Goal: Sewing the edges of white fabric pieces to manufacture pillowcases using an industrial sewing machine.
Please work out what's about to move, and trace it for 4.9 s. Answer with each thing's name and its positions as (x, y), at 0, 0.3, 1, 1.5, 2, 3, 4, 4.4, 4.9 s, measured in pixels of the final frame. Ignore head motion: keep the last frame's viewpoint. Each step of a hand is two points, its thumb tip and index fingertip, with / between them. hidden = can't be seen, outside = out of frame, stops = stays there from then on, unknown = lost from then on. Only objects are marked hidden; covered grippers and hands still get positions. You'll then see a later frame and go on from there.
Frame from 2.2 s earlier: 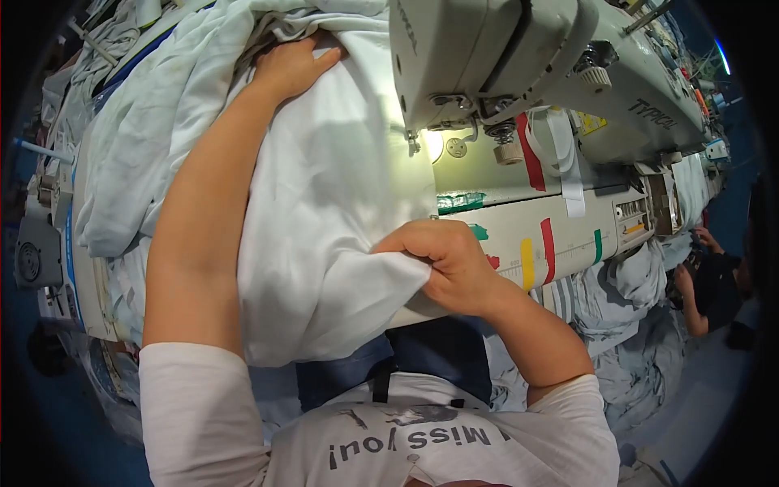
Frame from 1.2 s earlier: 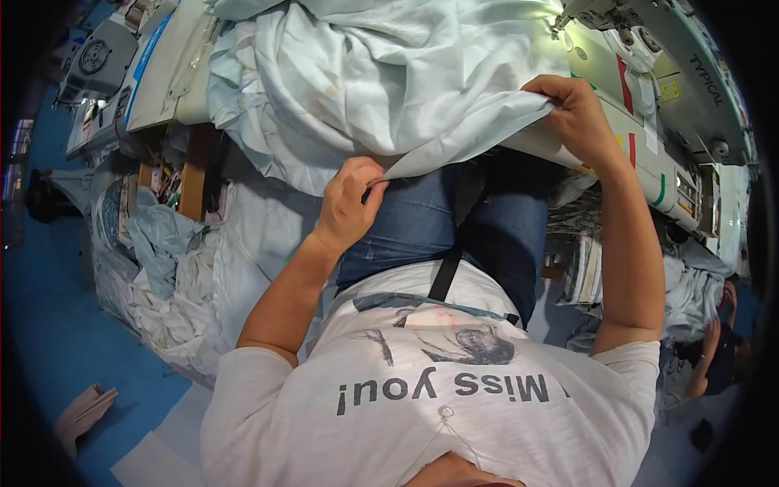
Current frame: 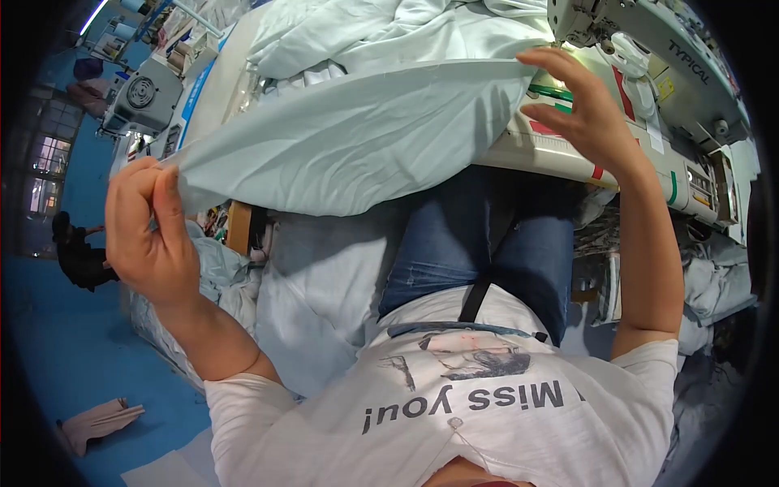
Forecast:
large white and pale blue fabric piece: (365, 97) (354, 87) (471, 130) (490, 87) (486, 67) (461, 68) (399, 10) (436, 36) (402, 29)
left hand: (167, 168)/(165, 177) (163, 168)/(162, 177) (511, 77)/(502, 49) (507, 49)/(500, 25) (499, 26)/(486, 12) outside outside (339, 2)/(330, 16) (132, 15)/(146, 8)
right hand: (531, 106)/(517, 54) (437, 114)/(422, 55) (526, 304)/(522, 296) (542, 247)/(536, 241) (563, 189)/(555, 180) (558, 137)/(545, 120) (511, 234)/(515, 223) (511, 230)/(514, 224) (510, 192)/(501, 181)

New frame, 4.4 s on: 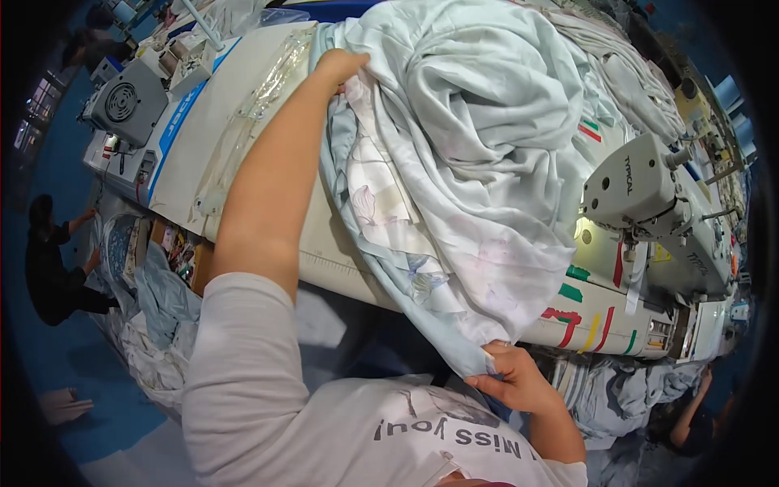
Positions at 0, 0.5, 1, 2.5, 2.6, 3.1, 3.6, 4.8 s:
large white and pale blue fabric piece: (463, 158) (432, 171) (423, 294) (390, 239) (370, 243) (394, 198) (393, 173) (425, 195)
left hand: (366, 56)/(351, 67) (136, 5)/(153, 1) (498, 449)/(487, 438) (210, 190)/(225, 180) (210, 219)/(225, 209) outside (396, 263)/(400, 245) outside
right hand: (469, 384)/(473, 379) (479, 362)/(475, 352) (473, 345)/(484, 283) (524, 371)/(529, 359) (442, 376)/(441, 362) (435, 232)/(438, 235) (426, 268)/(449, 205) (436, 173)/(438, 116)

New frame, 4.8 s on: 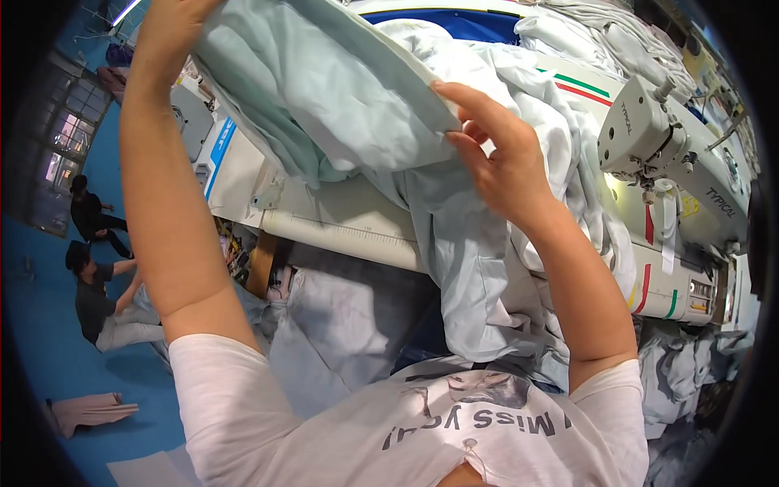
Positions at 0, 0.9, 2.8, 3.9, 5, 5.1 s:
large white and pale blue fabric piece: (444, 152) (419, 161) (477, 211) (449, 210) (520, 230) (528, 219)
left hand: outside (137, 27)/(141, 27) outside (121, 54)/(117, 57) (319, 80)/(324, 47) (509, 253)/(534, 216)
right hand: (454, 139)/(445, 91) (482, 146)/(503, 157) (557, 229)/(565, 237) (543, 318)/(546, 315) (573, 318)/(576, 322) (574, 321)/(578, 324)

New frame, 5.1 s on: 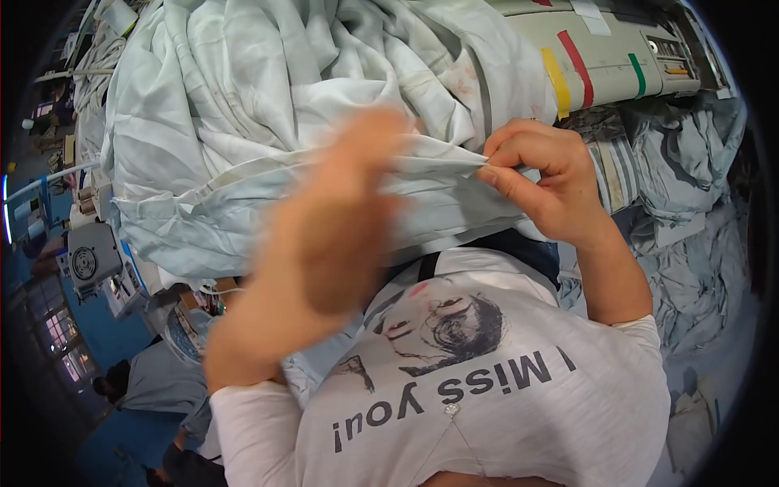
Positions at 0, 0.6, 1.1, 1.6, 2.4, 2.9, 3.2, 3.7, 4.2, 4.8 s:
large white and pale blue fabric piece: (310, 110) (310, 154) (290, 142) (253, 139) (285, 142) (313, 131) (304, 132) (278, 137) (287, 133) (277, 131)
left hand: (308, 172)/(292, 108) (44, 312)/(47, 298) (66, 301)/(70, 294) (327, 166)/(326, 109) (182, 248)/(185, 246) (187, 240)/(189, 237) (215, 184)/(191, 158) (415, 176)/(415, 159) (405, 180)/(400, 172) (425, 175)/(428, 165)
right hand: (486, 178)/(496, 178) (432, 131)/(436, 129) (421, 134)/(438, 134) (406, 152)/(428, 154) (454, 184)/(460, 176) (481, 181)/(493, 176) (460, 166)/(481, 167) (443, 172)/(453, 166) (469, 164)/(482, 160) (444, 156)/(456, 157)

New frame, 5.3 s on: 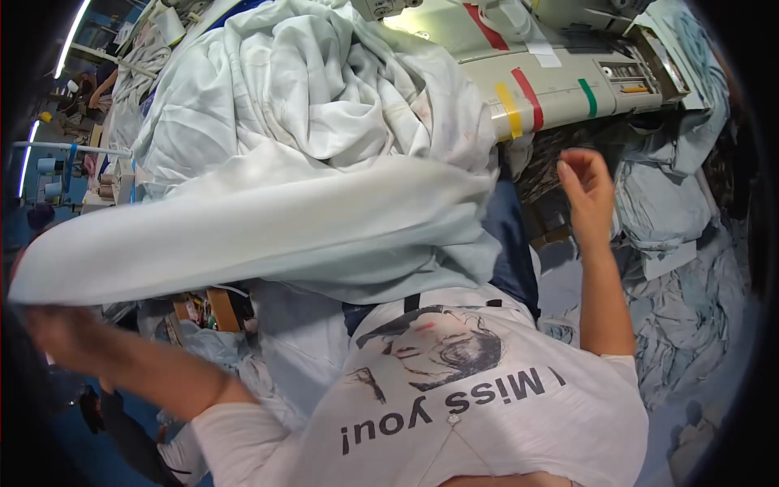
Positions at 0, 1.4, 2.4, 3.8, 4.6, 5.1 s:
large white and pale blue fabric piece: (316, 158) (178, 119) (211, 278) (331, 85) (313, 91) (255, 156)
left hand: (55, 249)/(51, 235) (83, 405)/(83, 401) outside/(119, 485) (292, 49)/(290, 44) (170, 83)/(174, 78) outside
right hand: (560, 168)/(565, 156) (239, 175)/(230, 166) (327, 192)/(303, 189) (441, 151)/(424, 144) (426, 92)/(410, 85) (441, 119)/(433, 70)

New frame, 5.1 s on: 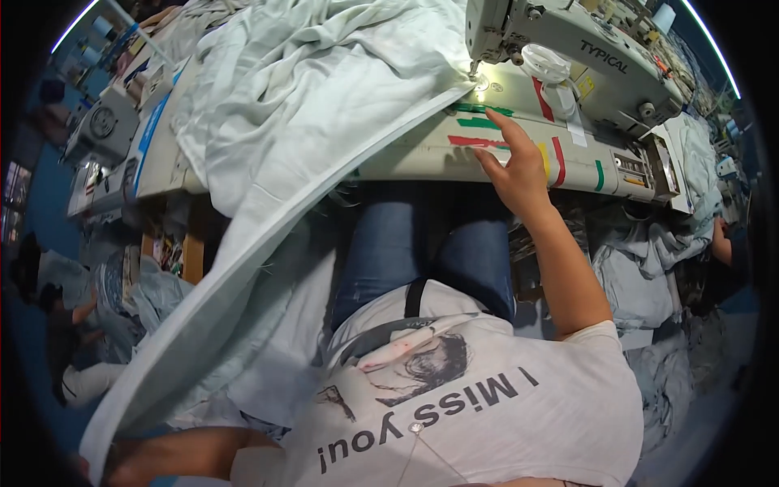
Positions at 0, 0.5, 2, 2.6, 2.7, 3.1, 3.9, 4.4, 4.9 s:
large white and pale blue fabric piece: (298, 122) (332, 150) (397, 81) (342, 73) (343, 63) (337, 102) (390, 95) (397, 75) (374, 65)
right hand: (480, 150)/(489, 111) (443, 232)/(421, 221) (482, 154)/(478, 139) (490, 138)/(495, 114) (490, 154)/(497, 125) (474, 172)/(479, 138) (478, 215)/(481, 210) (467, 140)/(474, 145) (476, 120)/(480, 108)

